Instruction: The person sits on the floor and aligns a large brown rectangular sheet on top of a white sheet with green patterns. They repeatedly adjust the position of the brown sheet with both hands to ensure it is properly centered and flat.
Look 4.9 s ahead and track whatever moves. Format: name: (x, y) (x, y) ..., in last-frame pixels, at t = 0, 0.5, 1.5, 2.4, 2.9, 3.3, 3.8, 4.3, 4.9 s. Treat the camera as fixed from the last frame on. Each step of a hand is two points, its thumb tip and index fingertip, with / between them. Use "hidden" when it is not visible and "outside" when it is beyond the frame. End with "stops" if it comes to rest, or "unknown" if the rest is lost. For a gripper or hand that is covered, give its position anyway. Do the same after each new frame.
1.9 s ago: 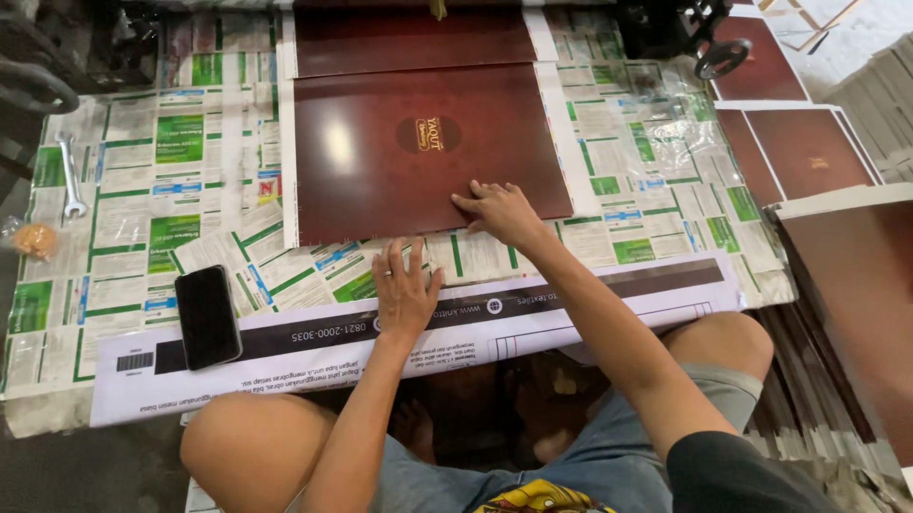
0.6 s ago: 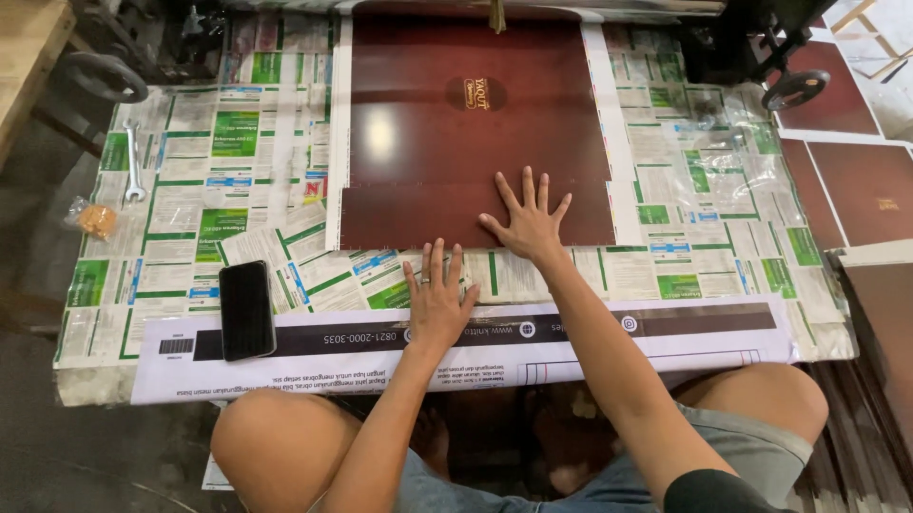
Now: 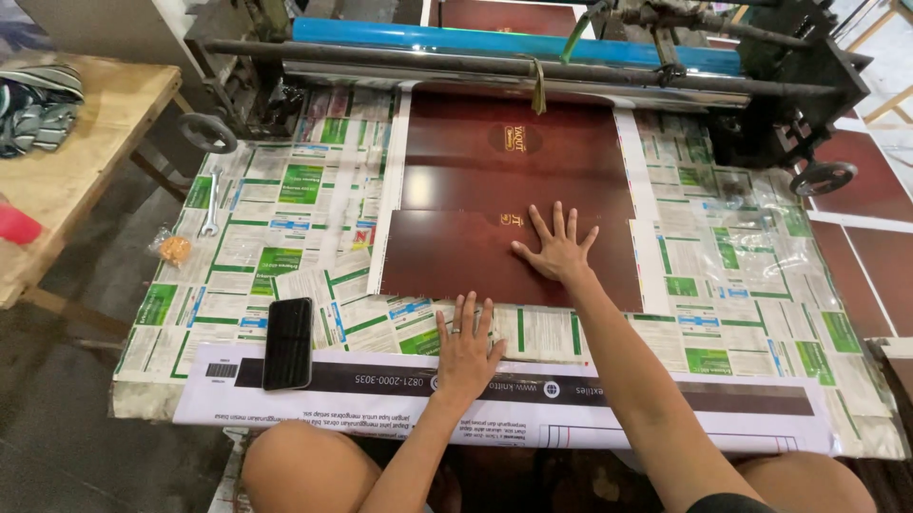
brown printed sheet with gold logo: (506, 254) (514, 228) (513, 210) (515, 161) (519, 143) (519, 143) (519, 143) hidden hidden
brown printed sheet with gold logo: hidden hidden hidden (505, 260) (505, 260) (518, 240) (523, 218) (520, 206) (521, 166)
right hand: (512, 247)/(533, 207) (514, 317)/(529, 264) (520, 315)/(535, 276) (517, 250)/(537, 212) (511, 255)/(534, 213) (530, 308)/(519, 272) (563, 258)/(555, 241) (530, 302)/(544, 264) (523, 254)/(542, 217)

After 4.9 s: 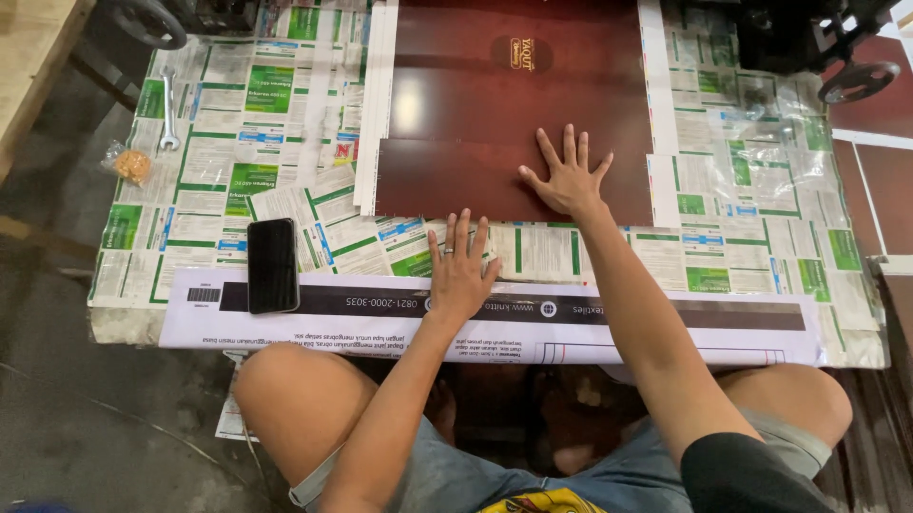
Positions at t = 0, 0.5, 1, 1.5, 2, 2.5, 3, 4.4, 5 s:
brown printed sheet with gold logo: (522, 60) (523, 25) (523, 25) (523, 25) hidden hidden hidden hidden hidden
brown printed sheet with gold logo: (506, 181) (506, 181) (525, 140) (534, 121) (529, 112) (529, 67) hidden hidden hidden
brown printed sheet with gold logo: hidden hidden hidden (498, 194) (498, 194) (498, 194) (498, 194) (520, 105) (522, 65)
left hand: (499, 260)/(481, 218) (498, 258)/(480, 216) (500, 260)/(482, 218) (503, 261)/(482, 221) (504, 260)/(481, 221) (503, 262)/(480, 223) (511, 272)/(481, 220) (516, 278)/(473, 210) (515, 279)/(473, 211)
right hand: (519, 172)/(541, 131) (516, 150)/(542, 107) (527, 227)/(526, 184) (554, 197)/(549, 178) (522, 223)/(539, 183) (516, 188)/(539, 143) (514, 151)/(540, 106) (520, 228)/(538, 184) (521, 187)/(540, 140)

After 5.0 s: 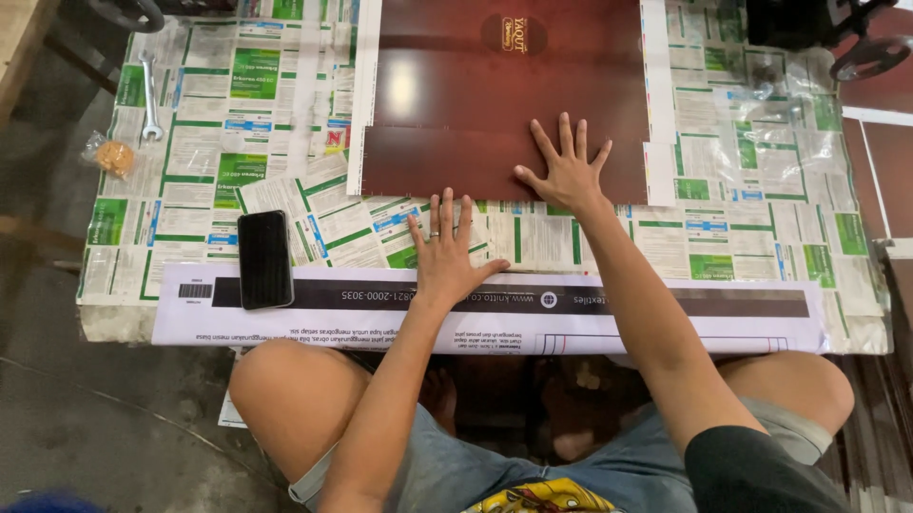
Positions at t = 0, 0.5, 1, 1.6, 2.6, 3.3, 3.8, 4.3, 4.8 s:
brown printed sheet with gold logo: (514, 43) (509, 12) (509, 12) hidden hidden hidden hidden hidden hidden
brown printed sheet with gold logo: (499, 165) (499, 165) (500, 113) (501, 101) (513, 43) (506, 10) (506, 10) hidden hidden
brown printed sheet with gold logo: hidden hidden hidden hidden (493, 147) (493, 147) (504, 114) (502, 105) (503, 53)
left hand: (508, 267)/(464, 198) (507, 264)/(462, 195) (509, 263)/(463, 194) (497, 244)/(465, 193) stops
right hand: (514, 172)/(535, 122) (512, 133)/(536, 86) (521, 202)/(525, 155) (522, 205)/(529, 173) (512, 165)/(535, 114) (508, 202)/(525, 143) (558, 161)/(538, 151) (511, 225)/(526, 181) (510, 178)/(529, 131)

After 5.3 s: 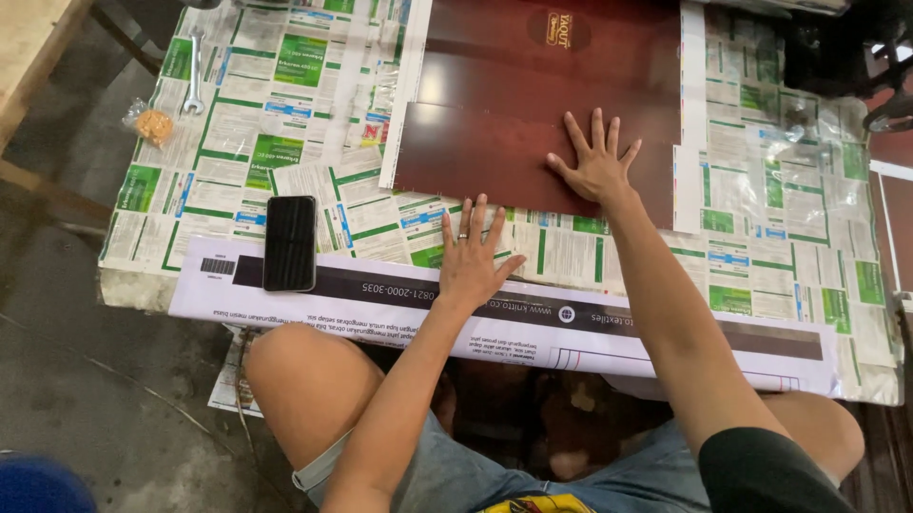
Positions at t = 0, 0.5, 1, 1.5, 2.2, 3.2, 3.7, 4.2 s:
brown printed sheet with gold logo: (531, 161) (531, 161) (551, 100) (562, 106) (568, 61) (580, 23) hidden hidden
brown printed sheet with gold logo: hidden hidden (525, 177) (525, 177) (525, 177) (567, 121) (587, 90) (581, 83)
right hand: (546, 159)/(568, 116) (531, 215)/(551, 159) (587, 161)/(581, 144) (552, 232)/(571, 190) (554, 180)/(577, 138) (556, 211)/(562, 170) (572, 192)/(574, 169) (544, 212)/(568, 168)

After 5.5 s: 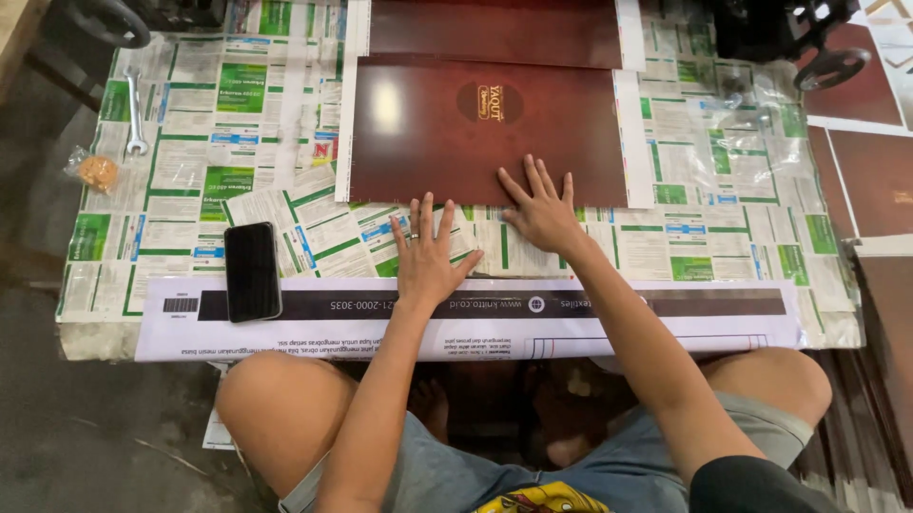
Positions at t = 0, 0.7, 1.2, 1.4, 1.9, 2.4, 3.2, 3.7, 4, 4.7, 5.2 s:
brown printed sheet with gold logo: (489, 121) (469, 100) (477, 95) (489, 84) (504, 46) (502, 3) (502, 3) hidden hidden hidden hidden
brown printed sheet with gold logo: hidden (477, 164) (477, 164) (477, 164) (477, 164) (477, 164) (500, 111) (502, 93) (504, 111) (506, 71) (500, 38)
right hand: (501, 215)/(502, 170) (535, 148)/(518, 140) (506, 217)/(516, 174) (504, 216)/(519, 169) (502, 179)/(521, 132) (499, 159)/(518, 111) (530, 202)/(523, 166) (543, 176)/(536, 157) (539, 199)/(531, 187) (504, 204)/(520, 166) (503, 167)/(517, 128)

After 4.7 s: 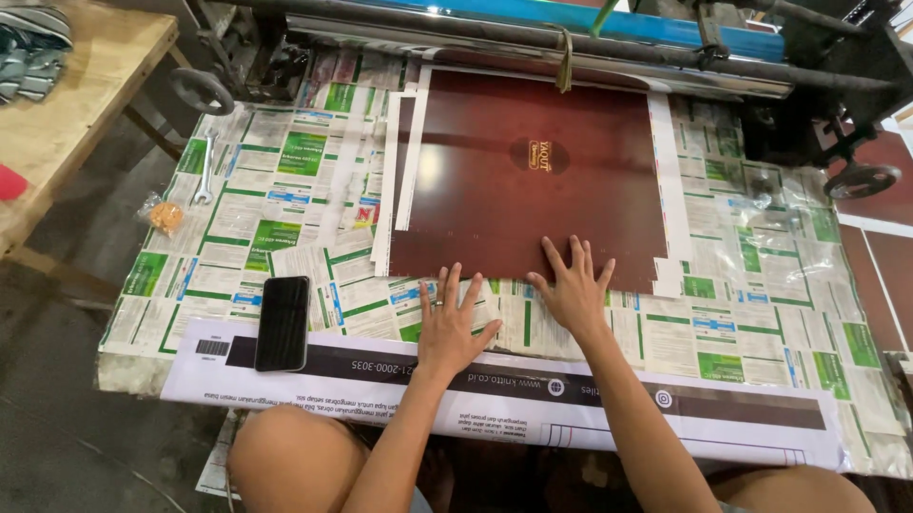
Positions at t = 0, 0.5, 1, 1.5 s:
brown printed sheet with gold logo: (539, 158) (536, 128) (541, 96) (541, 96)
brown printed sheet with gold logo: (514, 265) (514, 265) (514, 265) (535, 200)
right hand: (528, 275)/(546, 239) (530, 238)/(546, 203) (527, 264)/(546, 217) (556, 281)/(558, 250)

